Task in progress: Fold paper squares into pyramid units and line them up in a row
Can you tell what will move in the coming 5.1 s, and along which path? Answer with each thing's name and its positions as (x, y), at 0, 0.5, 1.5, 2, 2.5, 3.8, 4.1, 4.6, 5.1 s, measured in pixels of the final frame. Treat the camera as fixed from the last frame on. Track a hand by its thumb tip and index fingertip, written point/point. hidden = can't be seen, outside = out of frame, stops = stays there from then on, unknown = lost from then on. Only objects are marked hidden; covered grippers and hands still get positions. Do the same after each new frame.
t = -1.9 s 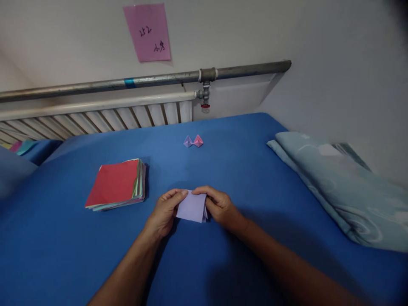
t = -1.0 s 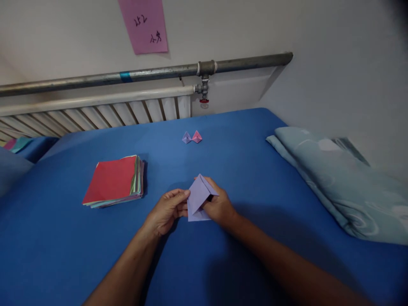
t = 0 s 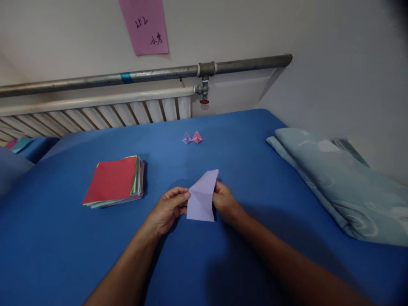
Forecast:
lavender folded paper square: (202, 197) (198, 199) (199, 198) (199, 200) (195, 199) (199, 201) (201, 197) (198, 193) (194, 199)
left hand: (193, 192)/(190, 193) (193, 192)/(188, 191) (193, 194)/(191, 190) (193, 192)/(191, 192) (191, 191)/(187, 188) (192, 191)/(183, 189) (195, 195)/(191, 200) (194, 201)/(192, 198) (187, 198)/(188, 195)
right hand: (198, 190)/(198, 187) (203, 187)/(201, 185) (202, 191)/(203, 175) (199, 202)/(201, 173) (207, 184)/(204, 169) (197, 195)/(198, 191) (198, 192)/(201, 189) (198, 196)/(197, 194) (195, 194)/(198, 195)

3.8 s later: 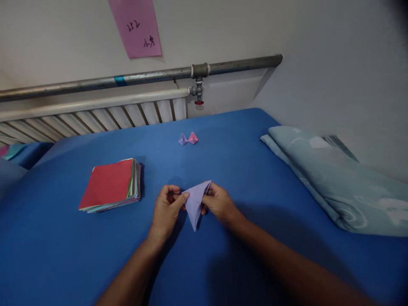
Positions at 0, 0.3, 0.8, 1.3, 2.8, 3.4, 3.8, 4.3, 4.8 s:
lavender folded paper square: (196, 201) (198, 197) (195, 194) (191, 199) (189, 202) (187, 204) (187, 202) (186, 208) (189, 203)
left hand: (189, 192)/(180, 190) (192, 195)/(188, 200) (191, 201)/(189, 198) (184, 199)/(185, 196) (183, 198)/(183, 188) (186, 191)/(183, 195) (185, 190)/(181, 193) (186, 188)/(182, 196) (187, 192)/(188, 193)
right hand: (194, 196)/(195, 192) (195, 193)/(197, 190) (195, 196)/(194, 194) (192, 194)/(195, 195) (198, 196)/(185, 191) (197, 197)/(183, 194) (195, 187)/(190, 191) (188, 200)/(190, 200) (193, 196)/(193, 197)

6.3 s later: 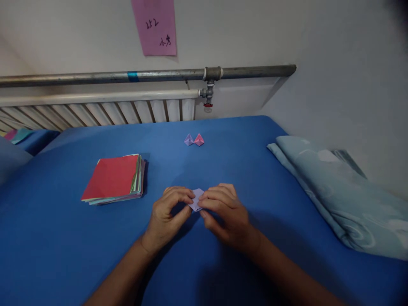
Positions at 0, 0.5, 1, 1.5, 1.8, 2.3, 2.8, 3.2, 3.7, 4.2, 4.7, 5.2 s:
lavender folded paper square: (197, 201) (197, 196) (197, 195) (197, 198) (198, 201) (198, 204) (198, 206) (196, 203) (199, 210) (197, 202) stops
left hand: (192, 204)/(196, 205) (191, 201)/(195, 201) (190, 201)/(196, 199) (190, 201)/(196, 200) (194, 205)/(198, 201) (192, 204)/(198, 203) (191, 200)/(193, 200) (195, 203)/(196, 200) (194, 201)/(196, 202) (193, 199)/(193, 201) (193, 195)/(187, 207) (193, 200)/(188, 198)
right hand: (204, 209)/(198, 209) (206, 205)/(201, 206) (206, 202)/(201, 202) (205, 202)/(200, 203) (204, 203)/(200, 204) (201, 203)/(200, 206) (199, 205)/(198, 204) (199, 202)/(199, 205) (199, 201)/(199, 208) (202, 198)/(202, 204) (201, 195)/(202, 201) (202, 201)/(198, 192)

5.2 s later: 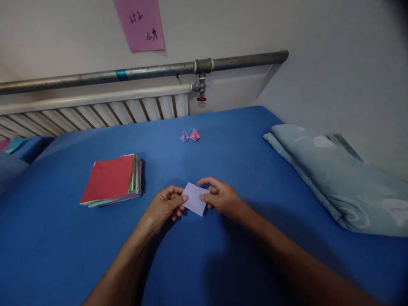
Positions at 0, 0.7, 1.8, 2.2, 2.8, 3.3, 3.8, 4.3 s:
left hand: (190, 195)/(186, 194) (185, 217)/(190, 206) (185, 206)/(189, 203) (181, 205)/(183, 206) (173, 204)/(179, 203) (180, 205)/(182, 204) (181, 203)/(180, 205) (180, 202)/(180, 199)
right hand: (200, 196)/(196, 187) (207, 205)/(198, 200) (207, 207)/(198, 204) (206, 200)/(201, 203) (205, 197)/(205, 202) (205, 197)/(205, 201) (205, 196)/(208, 202) (206, 197)/(209, 201)

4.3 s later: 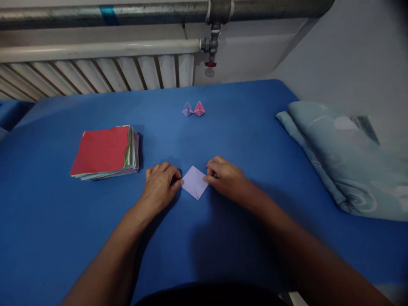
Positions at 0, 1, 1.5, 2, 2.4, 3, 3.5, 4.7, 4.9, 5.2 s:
left hand: (181, 180)/(181, 177) (189, 193)/(193, 184) (190, 188)/(193, 187) (190, 191)/(193, 188) (189, 188)/(191, 189) (184, 187)/(186, 183) (183, 182)/(184, 183) (181, 179)/(185, 179) (178, 180)/(184, 179) (186, 178)/(183, 178)
right hand: (208, 175)/(211, 180) (205, 183)/(197, 186) (205, 181)/(198, 186) (204, 182)/(198, 187) (204, 183)/(198, 187) (197, 184)/(195, 186) (195, 182)/(195, 183) (195, 178)/(189, 174) (195, 178)/(190, 172) (193, 176)/(190, 171)

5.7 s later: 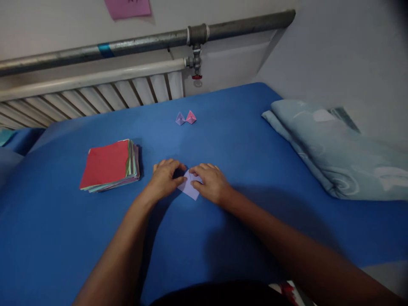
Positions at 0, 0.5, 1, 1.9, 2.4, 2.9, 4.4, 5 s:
lavender folded paper square: (189, 184) (191, 185) (186, 161) (192, 171) (188, 183) (191, 187) (193, 183) (192, 181)
left hand: (183, 177)/(185, 171) (188, 175)/(190, 172) (182, 162)/(175, 164) (189, 171)/(188, 173) (180, 181)/(186, 181) (183, 196)/(188, 189) (186, 181)/(180, 183) (186, 181)/(179, 181)
right hand: (193, 180)/(188, 172) (200, 175)/(195, 163) (198, 162)/(196, 158) (196, 171)/(203, 179) (193, 182)/(189, 182) (201, 193)/(197, 193) (203, 186)/(204, 192) (201, 192)/(189, 187)

